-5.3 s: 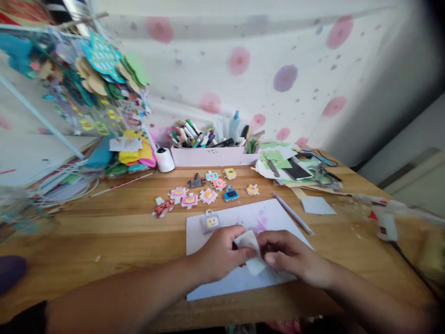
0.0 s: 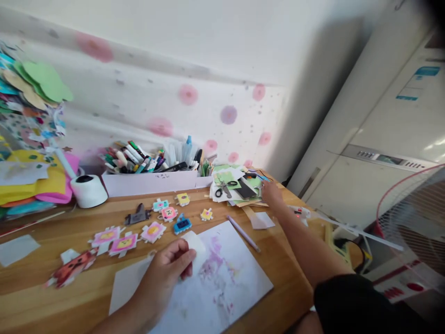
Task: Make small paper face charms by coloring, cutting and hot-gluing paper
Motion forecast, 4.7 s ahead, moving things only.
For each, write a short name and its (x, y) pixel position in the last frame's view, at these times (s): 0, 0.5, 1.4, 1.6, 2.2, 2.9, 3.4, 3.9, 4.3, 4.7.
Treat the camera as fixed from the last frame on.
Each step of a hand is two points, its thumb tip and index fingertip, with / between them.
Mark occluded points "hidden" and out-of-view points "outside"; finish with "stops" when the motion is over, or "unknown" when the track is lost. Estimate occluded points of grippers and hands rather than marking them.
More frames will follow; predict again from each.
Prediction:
white paper strip: (195, 250) (192, 241) (196, 257) (201, 260) (205, 263) (206, 267) (207, 268) (205, 269) (208, 271) (206, 265)
large silver scissors: (263, 192) (267, 189) (231, 261) (233, 281) stops
left hand: (197, 249)/(188, 264) (193, 246)/(188, 256) (192, 268)/(186, 281) (197, 276)/(194, 287) (200, 272)/(191, 250) (204, 272)/(196, 285) (207, 284)/(205, 278) (205, 274)/(195, 290) (207, 274)/(202, 292) (203, 267)/(201, 289)
right hand: (254, 189)/(255, 185) (267, 185)/(271, 182) (230, 265)/(229, 255) (211, 264)/(211, 266) (204, 261)/(209, 259) (211, 261)/(216, 264) (206, 262)/(217, 255) (203, 260)/(214, 252) (204, 257)/(214, 246) (207, 266)/(205, 244)

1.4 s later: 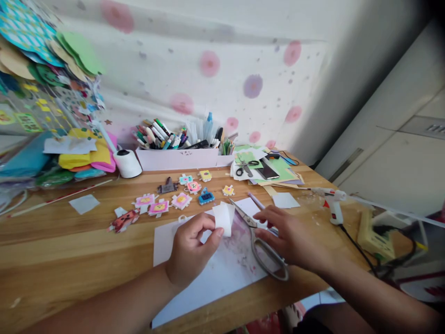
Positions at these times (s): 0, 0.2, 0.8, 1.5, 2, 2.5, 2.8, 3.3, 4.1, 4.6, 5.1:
white paper strip: (222, 220) (227, 222) (231, 225) (232, 229) (233, 231) (230, 231) (233, 233) (231, 228) (231, 234) (233, 239) (234, 239)
large silver scissors: (254, 228) (256, 245) stops
left hand: (219, 228)/(214, 238) (224, 235)/(221, 243) (227, 232)/(217, 214) (229, 234)/(222, 243) (233, 244)/(230, 239) (231, 236)/(222, 247) (232, 235)/(228, 250) (229, 229)/(227, 247) (225, 226)/(225, 239) (232, 236)/(228, 248) (233, 234)/(230, 243)
right hand: (254, 232)/(252, 224) (238, 225)/(237, 230) (231, 223)/(235, 223) (237, 224)/(242, 228) (232, 225)/(242, 220) (229, 222)/(239, 218) (231, 220)/(238, 213) (233, 227)/(230, 210) (231, 226)/(238, 229) stops

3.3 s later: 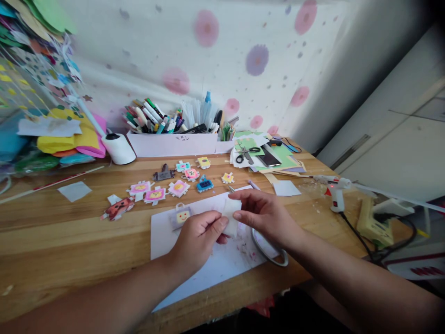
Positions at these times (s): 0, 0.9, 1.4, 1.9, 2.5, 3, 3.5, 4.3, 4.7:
white paper strip: (231, 217) (231, 223) (233, 228) (234, 228) (214, 208) (206, 214) (212, 223) (212, 226) (208, 215)
large silver scissors: (256, 233) (256, 233) (256, 233) (256, 233) (257, 219) (285, 220) (268, 237) (262, 242) (262, 266)
left hand: (228, 218)/(226, 236) (224, 215)/(224, 228) (232, 225)/(227, 237) (233, 223)/(230, 232) (216, 205)/(213, 210) (209, 211)/(204, 218) (213, 222)/(209, 226) (217, 222)/(209, 226) (211, 211)/(207, 214)
right hand: (233, 217)/(230, 199) (230, 215)/(238, 218) (232, 215)/(237, 216) (232, 214)/(239, 217) (281, 231)/(269, 215) (290, 238)/(294, 220) (286, 244)/(283, 235) (282, 242)/(283, 242) (281, 252)/(286, 258)

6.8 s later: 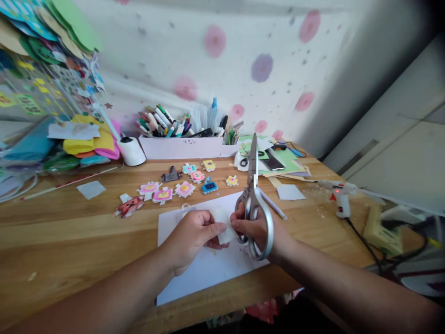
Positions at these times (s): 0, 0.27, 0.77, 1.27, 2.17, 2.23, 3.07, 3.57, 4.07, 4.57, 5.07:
white paper strip: (222, 224) (221, 223) (215, 216) (209, 206) (228, 231) (226, 230) (228, 230) (232, 227) (233, 230) (265, 210) (257, 239)
large silver scissors: (252, 185) (247, 185) (269, 156) (266, 164) (253, 190) (251, 188) (253, 194) (259, 192) (258, 192) (298, 182) (292, 188)
left hand: (232, 224)/(226, 228) (231, 223)/(227, 228) (223, 212)/(218, 222) (215, 202)/(210, 210) (230, 225)/(229, 231) (228, 226)/(226, 232) (224, 220)/(221, 231) (223, 219)/(222, 225) (227, 220)/(221, 226) (247, 301)/(225, 320) (252, 234)/(241, 251)
right hand: (232, 224)/(238, 219) (229, 222)/(235, 219) (260, 158)/(259, 159) unknown

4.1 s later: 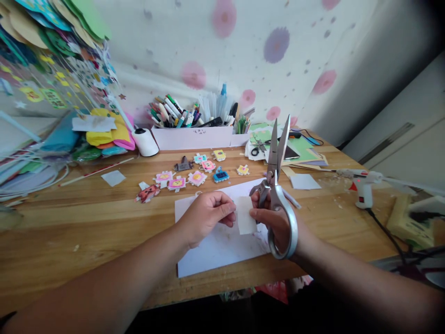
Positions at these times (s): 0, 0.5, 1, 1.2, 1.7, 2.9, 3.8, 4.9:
white paper strip: (245, 215) (278, 197) (271, 223) (260, 218) (246, 222) (248, 222) (219, 179) (218, 182)
large silver scissors: (272, 178) (316, 167) (310, 174) (289, 177) (279, 183) (273, 183) (262, 211) (262, 219)
left hand: (240, 205)/(233, 212) (261, 279)/(240, 293) (267, 218)/(255, 234) (267, 220)/(256, 224) (249, 215)/(247, 215) (252, 215)/(247, 219) (219, 178)/(215, 184) (219, 182)/(215, 188)
right hand: (250, 214)/(253, 202) (282, 194)/(288, 188) (278, 214)/(281, 202) (264, 216)/(267, 202) (252, 216)/(255, 200) (251, 218)/(256, 209) (265, 241)/(267, 242) (261, 244)/(274, 249)

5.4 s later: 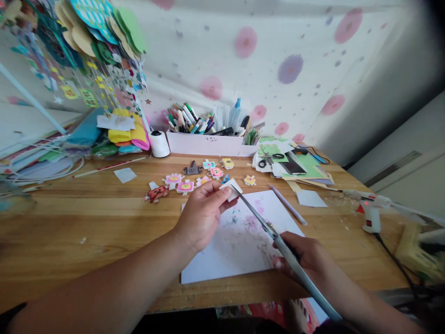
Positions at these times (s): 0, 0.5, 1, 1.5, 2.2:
white paper strip: (232, 189) (232, 189) (233, 192) (237, 204) (233, 197)
large silver scissors: (270, 229) (271, 230) (269, 229) (266, 241) (271, 252)
left hand: (234, 189)/(228, 193) (233, 188)/(228, 192) (236, 192)/(229, 197) (242, 203)/(233, 210) (236, 194)/(233, 199)
right hand: (269, 260)/(282, 264) (270, 259)/(284, 264) (269, 257)/(278, 261) (266, 270)/(282, 281) (280, 288)/(296, 298)

